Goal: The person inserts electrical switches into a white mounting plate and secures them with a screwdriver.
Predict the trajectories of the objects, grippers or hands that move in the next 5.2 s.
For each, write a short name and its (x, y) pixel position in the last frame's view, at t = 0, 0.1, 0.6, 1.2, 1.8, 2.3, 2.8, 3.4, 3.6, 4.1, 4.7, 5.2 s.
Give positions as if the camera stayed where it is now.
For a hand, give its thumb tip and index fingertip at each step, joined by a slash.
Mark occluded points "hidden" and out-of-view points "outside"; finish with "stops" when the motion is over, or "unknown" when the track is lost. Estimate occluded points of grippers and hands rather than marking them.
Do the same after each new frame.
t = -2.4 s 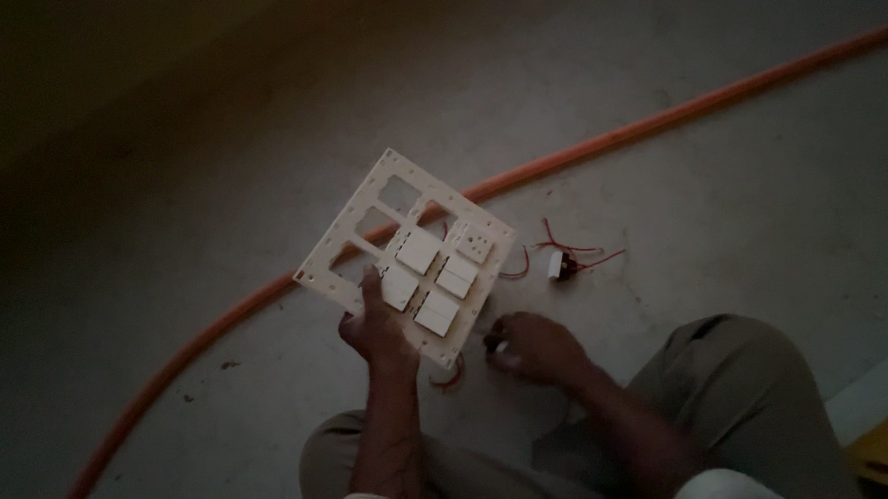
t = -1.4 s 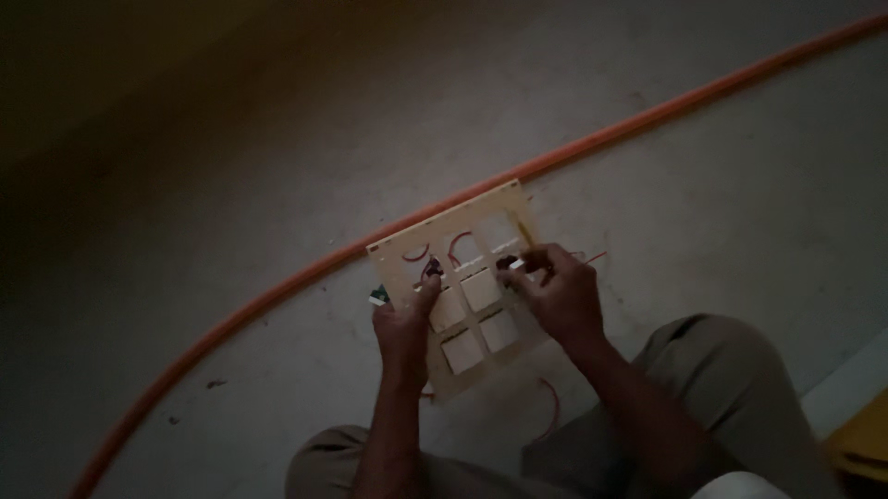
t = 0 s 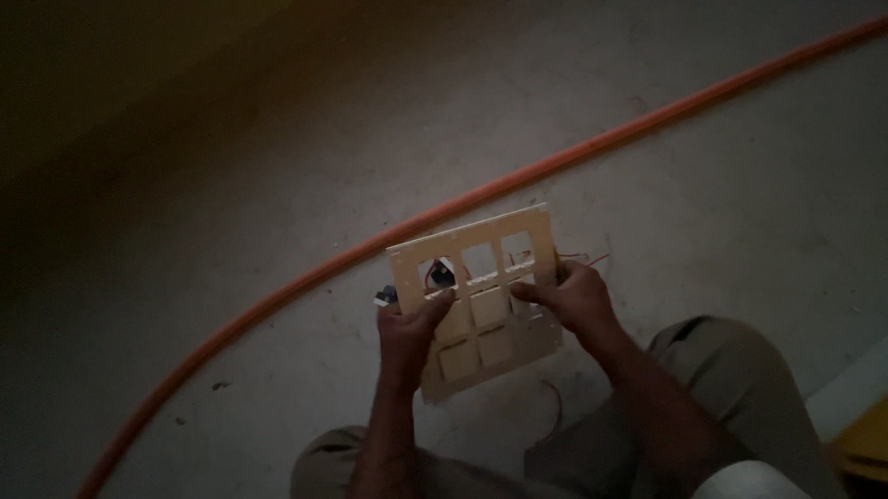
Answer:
white mounting plate: (475, 302) (473, 305) (470, 311) (396, 280) (317, 303) (372, 279) (405, 290) (417, 294) (456, 302) (460, 308) (457, 307) (454, 304)
yellow screwdriver: (559, 263) (559, 268) (557, 261) (555, 252) (450, 322) (513, 305) (523, 283) (537, 250) (508, 271) (543, 243) (533, 258) (531, 263)
white and black switch: (520, 295) (518, 297) (508, 302) (428, 249) (331, 267) (404, 250) (440, 263) (456, 270) (493, 285) (498, 293) (494, 288) (490, 284)
white and black switch: hidden hidden hidden hidden hidden (523, 326) (516, 329) (511, 286) (504, 288) (523, 268) (515, 271) (517, 276)
left hand: (448, 298)/(448, 303) (447, 297)/(447, 299) (443, 301)/(436, 299) (363, 288)/(365, 291) (291, 327)/(303, 341) (337, 293)/(344, 294) (368, 293)/(371, 298) (381, 291)/(383, 291) (423, 296)/(421, 301) (428, 298)/(425, 304) (424, 295)/(418, 300) (421, 296)/(420, 300)
right hand: (512, 289)/(534, 276) (508, 291)/(541, 278) (499, 315)/(534, 257) (532, 272)/(542, 270) (493, 339)/(457, 310) (530, 339)/(528, 318) (506, 355)/(516, 323) (527, 288)/(522, 267) (496, 299)/(498, 278) (517, 282)/(529, 255) (521, 282)/(526, 281) (524, 279)/(530, 260)

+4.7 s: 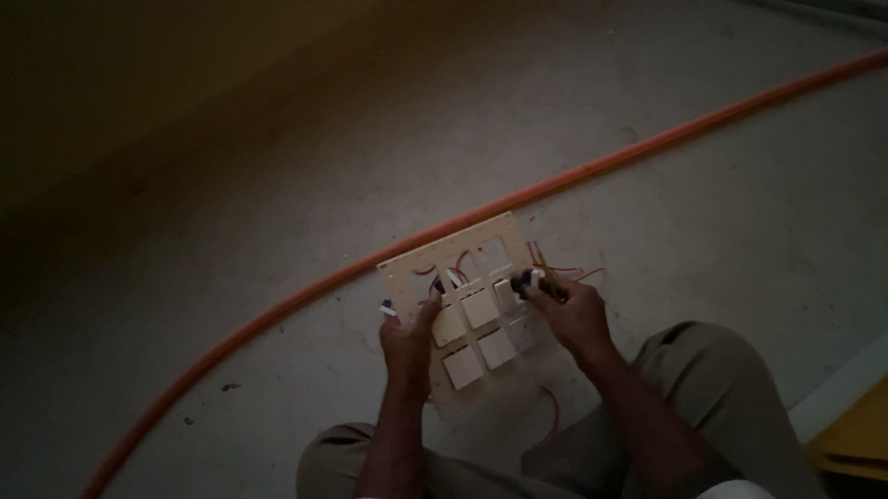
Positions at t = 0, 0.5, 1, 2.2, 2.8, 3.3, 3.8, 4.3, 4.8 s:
white mounting plate: (468, 313) (464, 310) (466, 313) (476, 316) (481, 320) (481, 325) (299, 311) (332, 313) (417, 313)
yellow screwdriver: (542, 269) (541, 274) (560, 266) (553, 284) (556, 281) (554, 283) (513, 321) (474, 357) (513, 343)
white and black switch: (504, 297) (500, 293) (503, 298) (511, 310) (520, 315) (513, 316) (313, 274) (348, 275) (445, 284)
white and black switch: (524, 281) (527, 286) (526, 300) (524, 306) (533, 311) (527, 312) (315, 261) (353, 263) (456, 275)
white and black switch: (447, 281) (447, 281) (447, 281) (447, 281) (447, 281) (447, 281) (447, 281) (477, 331) (510, 357)
left hand: (436, 300)/(429, 305) (433, 301)/(431, 305) (437, 300)/(436, 305) (440, 303)/(440, 309) (450, 307)/(447, 307) (439, 307)/(434, 312) (254, 335)/(278, 336) (287, 331)/(306, 337) (366, 307)/(376, 313)
right hand: (530, 292)/(535, 291) (534, 289)/(540, 271) (528, 298)/(541, 285) (523, 302)/(547, 302) (526, 291)/(538, 296) (533, 284)/(538, 300) (464, 339)/(465, 317) (501, 364)/(482, 345) (509, 367)/(516, 344)

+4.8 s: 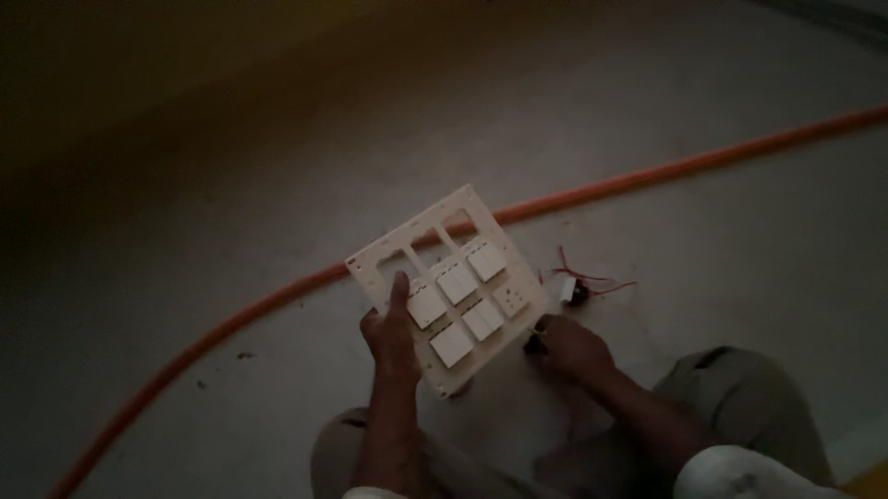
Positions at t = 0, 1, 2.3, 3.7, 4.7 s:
white mounting plate: (450, 290) (473, 310) (502, 330) (498, 333) (481, 348)
yellow screwdriver: (538, 331) (592, 288) (572, 270) (577, 259) hidden
white and black switch: (480, 265) (508, 297) (539, 325) (533, 337) (511, 335)
white and black switch: (493, 256) (522, 293) (553, 325) (549, 334) (524, 332)
white and black switch: (536, 344) (559, 293) (551, 283) (546, 293) (509, 292)
left hand: (401, 279)/(408, 286) (439, 282)/(438, 294) (455, 295)/(462, 312) (459, 303)/(455, 309) (433, 310)/(426, 324)
right hand: (533, 354)/(540, 332) (559, 315)/(573, 311) (544, 298)/(566, 290) (540, 289)/(559, 281) (566, 299)/(567, 270)

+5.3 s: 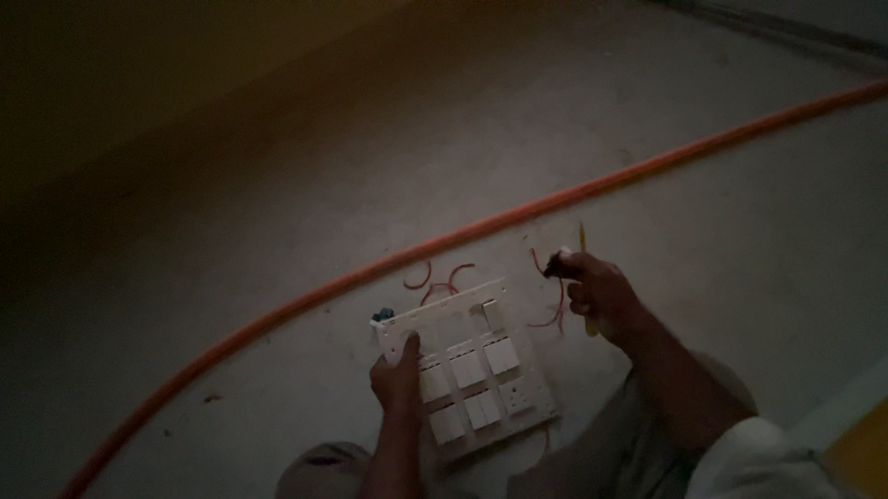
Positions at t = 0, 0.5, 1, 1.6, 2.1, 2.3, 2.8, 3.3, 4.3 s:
white mounting plate: (465, 370) (469, 363) (468, 363) (475, 362) (479, 363) (483, 363) (487, 359) (485, 367) (487, 381)
yellow screwdriver: (587, 280) (553, 298) (543, 273) (558, 314) (554, 307) (552, 316) (560, 319) (588, 304) (562, 294)
white and black switch: (495, 358) (498, 350) (498, 348) (503, 347) (505, 346) (509, 348) (512, 344) (512, 351) (502, 358)
white and black switch: (508, 353) (511, 346) (511, 344) (516, 343) (518, 341) (522, 345) (524, 339) (526, 346) (514, 352)
white and black switch: (491, 315) (495, 308) (496, 307) (500, 309) (503, 308) (508, 307) (512, 304) (506, 310) (494, 319)
white and black switch: (382, 317) (382, 317) (382, 317) (382, 317) (382, 317) (382, 317) (382, 317) (382, 317) (386, 298)
switch with red wire: (559, 265) (519, 284) (528, 282) (525, 295) (527, 291) (522, 303) (531, 293) (571, 282) (532, 320)
left hand: (414, 334)/(412, 344) (419, 330)/(415, 341) (420, 328)/(417, 341) (430, 329)/(390, 320) (417, 326)/(407, 331) (416, 322)/(415, 326) (433, 333)/(416, 324) (425, 335)/(413, 334) (409, 296)/(380, 288)
right hand: (566, 255)/(554, 265) (522, 288)/(525, 276) (519, 290)/(545, 269) (542, 283)/(527, 288) (533, 295)/(536, 287) (529, 293)/(528, 292) (538, 284)/(534, 286) (572, 281)/(585, 273) (539, 314)/(560, 293)

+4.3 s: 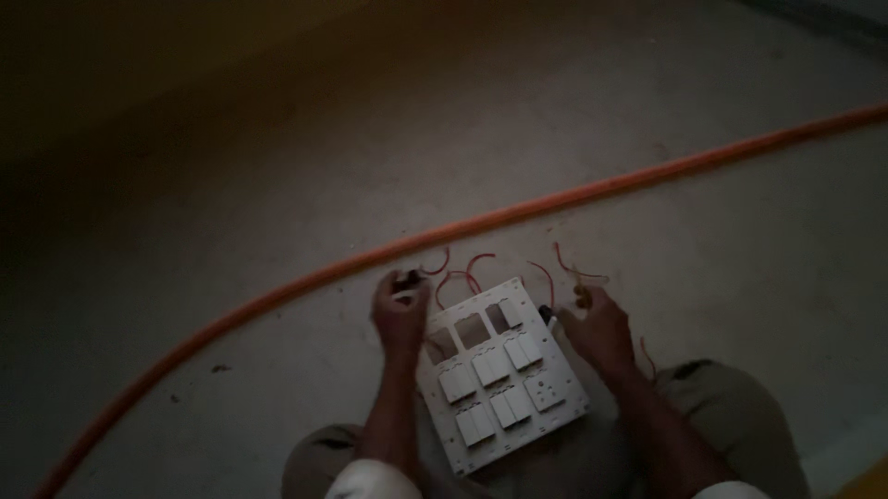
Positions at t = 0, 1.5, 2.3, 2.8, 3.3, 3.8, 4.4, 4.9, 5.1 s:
white mounting plate: (499, 374) (479, 342) (473, 335) (482, 342) (485, 342) (487, 344) (496, 343) (488, 347) (481, 352)
yellow screwdriver: (581, 294) (573, 290) (558, 308) (555, 299) (553, 291) hidden hidden hidden hidden
white and black switch: (516, 353) (511, 332) (502, 323) hidden hidden hidden hidden hidden hidden
white and black switch: (529, 348) (523, 327) (514, 316) hidden hidden hidden hidden hidden hidden
white and black switch: (511, 313) (513, 288) (499, 279) (504, 281) (511, 279) (521, 285) (534, 294) hidden hidden
white and black switch: (407, 284) (560, 274) (524, 294) (523, 294) (518, 298) (517, 294) (520, 303) (523, 307) (519, 317)
left hand: (428, 284)/(399, 274) (428, 305)/(414, 295) (426, 317)/(421, 322) (443, 320)/(440, 329) (446, 317)/(442, 330) (455, 319)/(453, 324) (456, 323)/(453, 326) (456, 327)/(450, 327) (446, 328)/(445, 326)
right hand: (557, 312)/(579, 292) (568, 271)/(558, 257) (536, 281)/(525, 276) (517, 297)/(522, 290) (528, 298)/(522, 305) (512, 310)/(527, 300) (512, 314)/(556, 266) (512, 312)/(541, 290) (511, 316)/(532, 301)

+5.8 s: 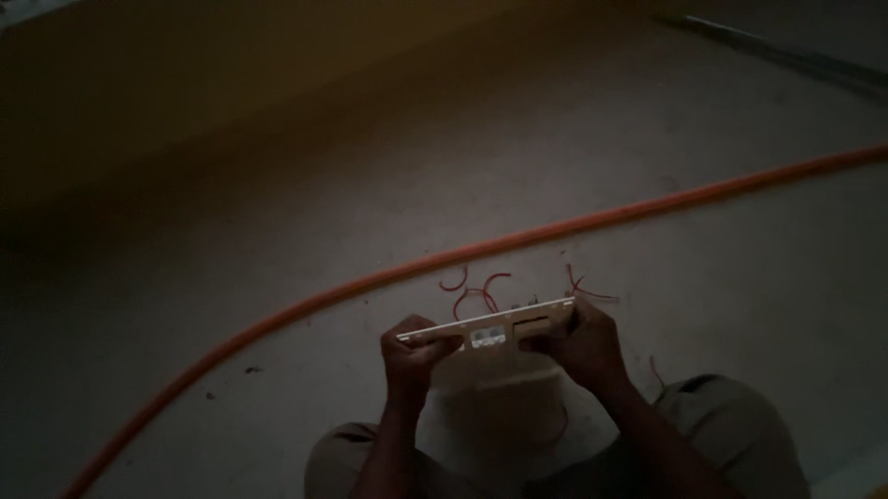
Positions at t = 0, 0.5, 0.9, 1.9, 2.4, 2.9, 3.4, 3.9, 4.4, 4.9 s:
white mounting plate: (488, 349) (491, 306) (489, 305) (484, 330) (449, 323) (474, 336) (487, 345) (500, 364) stops
yellow screwdriver: hidden hidden hidden (606, 293) (600, 310) (594, 331) (578, 336) (522, 308) hidden hidden
white and black switch: hidden (524, 292) (521, 292) (480, 291) (465, 291) (501, 308) (518, 324) hidden hidden hidden
white and black switch: hidden (539, 292) (538, 292) (489, 284) (471, 281) (511, 299) hidden hidden hidden hidden
white and black switch: hidden (539, 327) (539, 334) (533, 292) (439, 264) (486, 269) (508, 283) (538, 300) (545, 304) (551, 308)
white and black switch: (527, 328) (521, 327) (519, 333) (516, 298) (431, 273) (475, 279) (497, 289) (526, 303) (532, 308) (538, 313)
switch with red wire: hidden hidden hidden (583, 333) (589, 330) (560, 304) (540, 308) (509, 323) (515, 323) (516, 319)
left hand: (457, 334)/(448, 337) (381, 328)/(395, 348) (385, 334)/(404, 352) (447, 318)/(439, 327) (385, 310)/(408, 327) (416, 308)/(432, 333) (434, 310)/(444, 334) (461, 317)/(465, 342) (469, 319)/(473, 345) (466, 317)/(470, 334)
right hand: (524, 340)/(546, 314) (562, 320)/(567, 334) (552, 341)/(565, 340) (585, 336)/(600, 308) (578, 349)/(600, 332) (561, 320)/(559, 295) (541, 315)/(537, 300) (511, 344)/(510, 299) (505, 337)/(526, 306) (513, 341)/(579, 274)

